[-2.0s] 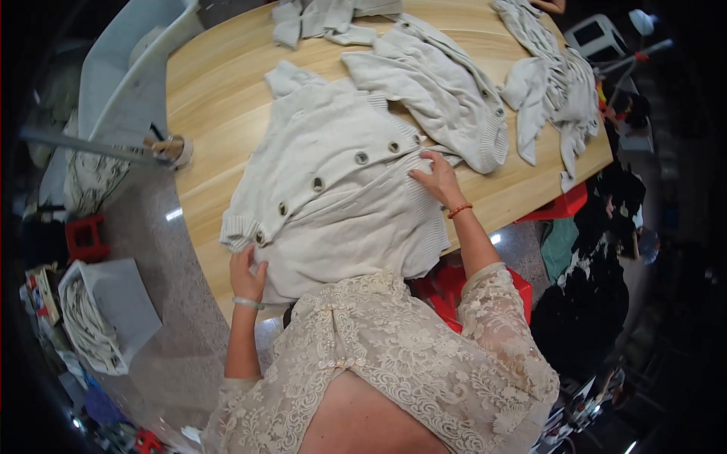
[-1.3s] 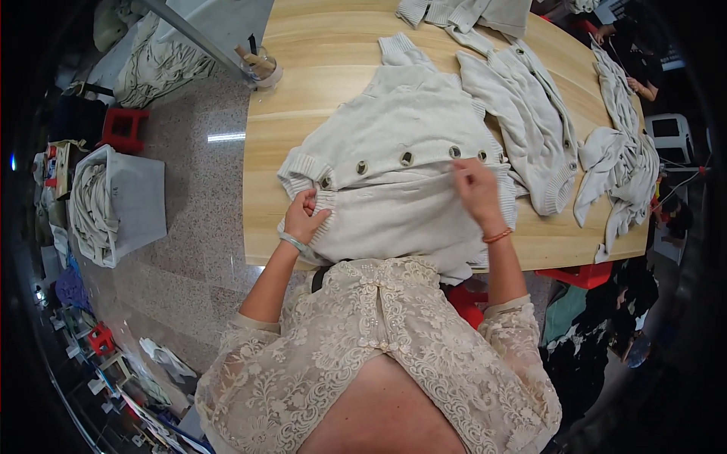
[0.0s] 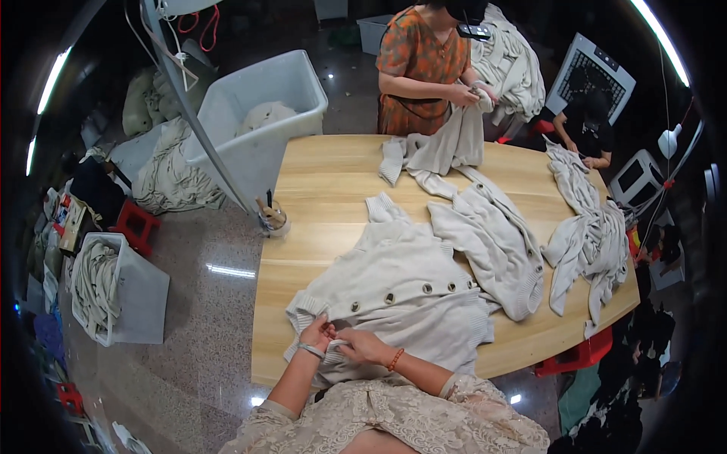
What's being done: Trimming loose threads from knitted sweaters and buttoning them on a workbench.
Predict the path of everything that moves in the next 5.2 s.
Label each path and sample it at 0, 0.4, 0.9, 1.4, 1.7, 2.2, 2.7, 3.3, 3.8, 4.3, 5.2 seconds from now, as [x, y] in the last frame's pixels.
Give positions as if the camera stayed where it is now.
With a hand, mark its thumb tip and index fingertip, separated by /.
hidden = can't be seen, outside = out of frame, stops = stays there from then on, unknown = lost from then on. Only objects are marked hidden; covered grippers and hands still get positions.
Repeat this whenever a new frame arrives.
left hand: [324, 315]/[325, 319] [336, 330]/[332, 339] [340, 328]/[336, 336] [338, 332]/[336, 338] [336, 338]/[333, 323] [327, 332]/[327, 327] [329, 338]/[334, 334] [328, 332]/[332, 328] [354, 347]/[357, 325] [353, 316]/[353, 309] [368, 322]/[372, 316]
right hand: [340, 348]/[337, 339] [345, 339]/[341, 325] [348, 339]/[342, 319] [347, 339]/[342, 321] [344, 334]/[342, 321] [349, 336]/[341, 326] [357, 340]/[345, 336] [348, 335]/[347, 334] [360, 338]/[358, 333] [363, 334]/[362, 328] [385, 321]/[375, 314]

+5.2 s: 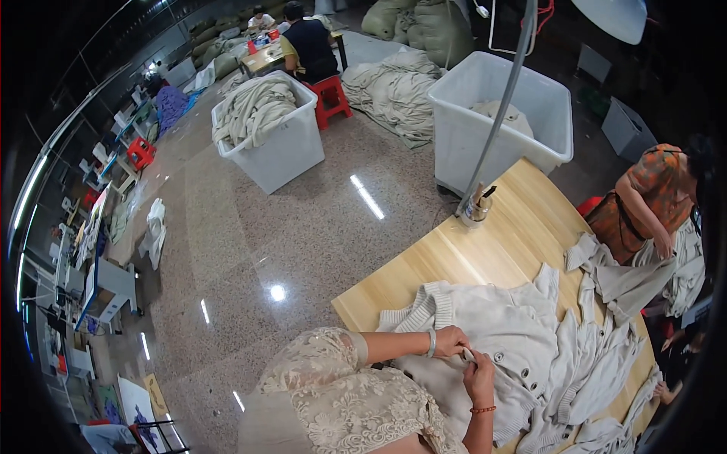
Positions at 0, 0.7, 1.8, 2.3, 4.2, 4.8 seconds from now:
cream knitted sweater with dark buttons: [486, 352] [481, 354] [498, 362] [497, 362] [503, 365] [500, 367]
left hand: [460, 351]/[466, 350] [456, 353]/[456, 347] [484, 351]/[484, 349] [473, 353]/[480, 352] [506, 371]/[503, 369] [495, 369]/[498, 371]
right hand: [473, 363]/[471, 351] [471, 375]/[476, 374] [478, 367]/[490, 361] [476, 367]/[483, 360] [496, 384]/[512, 376] [501, 387]/[504, 380]

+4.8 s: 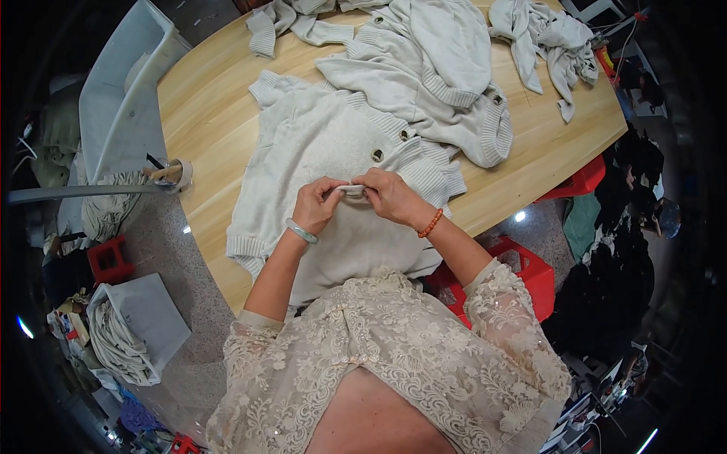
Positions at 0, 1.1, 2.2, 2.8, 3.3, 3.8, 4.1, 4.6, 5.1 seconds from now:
cream knitted sweater with dark buttons: [338, 185] [342, 184] [352, 175] [348, 186] [348, 186] [351, 181] [357, 186] [348, 190] [350, 187]
left hand: [339, 192]/[345, 186] [332, 196]/[326, 187] [376, 160]/[373, 162] [364, 167]/[363, 165] [354, 180]/[361, 173] [352, 181]/[358, 178] [353, 189]/[358, 190] [336, 202]/[329, 197] [380, 189]/[381, 182]
right hand: [367, 189]/[358, 184] [395, 191]/[395, 184] [385, 183]/[386, 165] [372, 190]/[374, 169] [375, 189]/[375, 177] [378, 190]/[374, 185] [377, 199]/[376, 198] [379, 214]/[384, 206] [390, 208]/[392, 202]

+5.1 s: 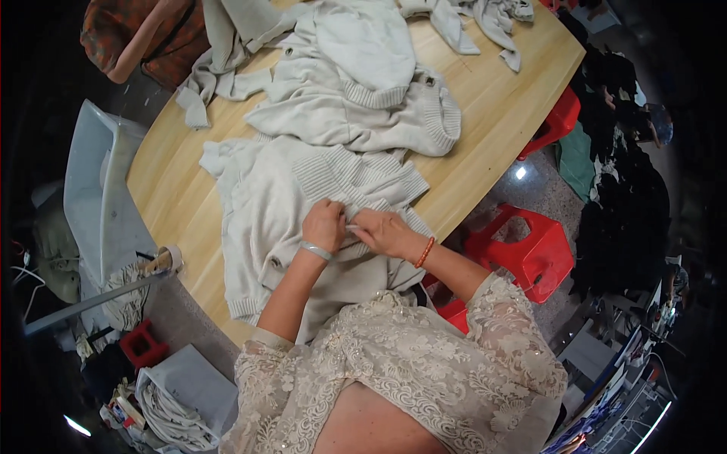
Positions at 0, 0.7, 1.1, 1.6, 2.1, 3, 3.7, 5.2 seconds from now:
cream knitted sweater with dark buttons: [312, 227] [315, 224] [318, 231] [316, 231] [314, 230] [280, 253] [253, 277] [300, 245]
left hand: [341, 218]/[340, 211] [337, 212]/[337, 212] [337, 233]/[338, 220] [334, 228]/[338, 222] [335, 227]/[341, 224] [337, 255]/[313, 226] [363, 318]/[306, 255] [293, 314]/[284, 299]
right hand: [355, 234]/[356, 227] [349, 226]/[347, 209] [349, 234]/[345, 219] [361, 226]/[349, 220] [354, 233]/[345, 230] [362, 229]/[352, 210] [375, 262]/[359, 239] [378, 212]/[355, 203]

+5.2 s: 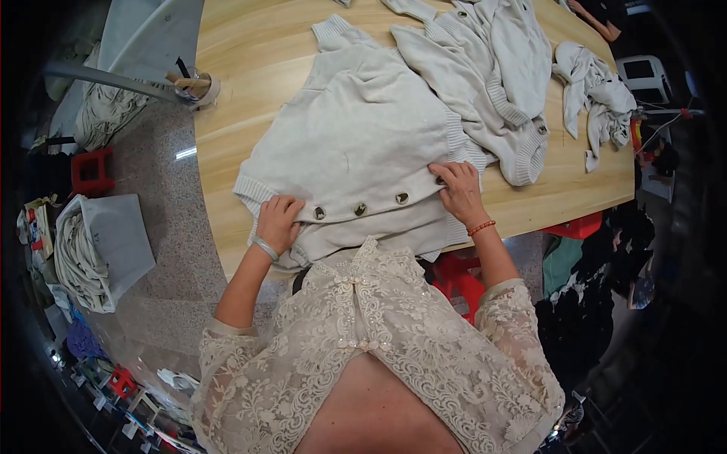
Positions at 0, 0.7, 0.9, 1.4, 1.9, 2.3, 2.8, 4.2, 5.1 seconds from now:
cream knitted sweater with dark buttons: [358, 165] [370, 154] [368, 154] [362, 152] [361, 150] [359, 148] [359, 150] [369, 137] [359, 147]
left hand: [297, 224]/[301, 204] [282, 201]/[284, 183] [299, 240]/[293, 223] [309, 253]/[308, 238] [300, 216]/[294, 209] [302, 217]/[300, 211] [290, 203]/[289, 202] [291, 213]/[289, 195] [300, 214]/[300, 202]
right hand: [443, 187]/[434, 165] [472, 124]/[467, 106] [454, 153]/[460, 133] [475, 164]/[475, 157] [509, 128]/[511, 119] [311, 222]/[298, 202] [312, 225]/[315, 215] [304, 209]/[304, 193] [315, 213]/[311, 196]

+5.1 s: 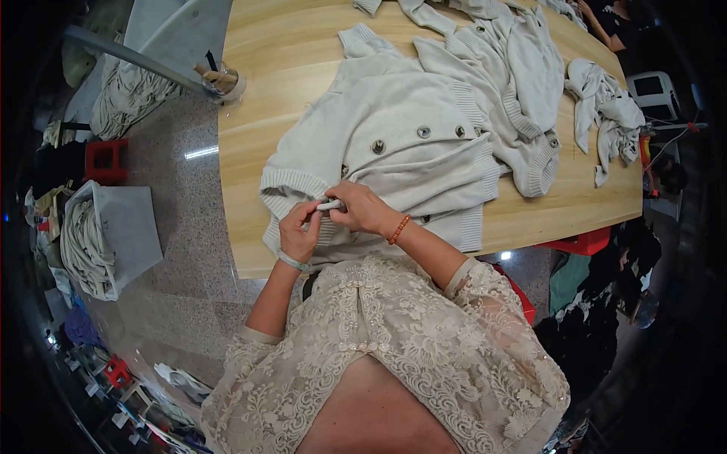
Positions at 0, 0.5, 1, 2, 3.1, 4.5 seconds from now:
left hand: [319, 214]/[320, 202] [319, 208]/[321, 203] [319, 203]/[320, 199] [323, 207]/[326, 201] [324, 174]/[324, 179] [333, 199]/[334, 191]
right hand: [334, 213]/[330, 196] [344, 209]/[334, 202] [341, 214]/[334, 198] [346, 219]/[339, 206] [352, 216]/[346, 207] [354, 203]/[345, 188]

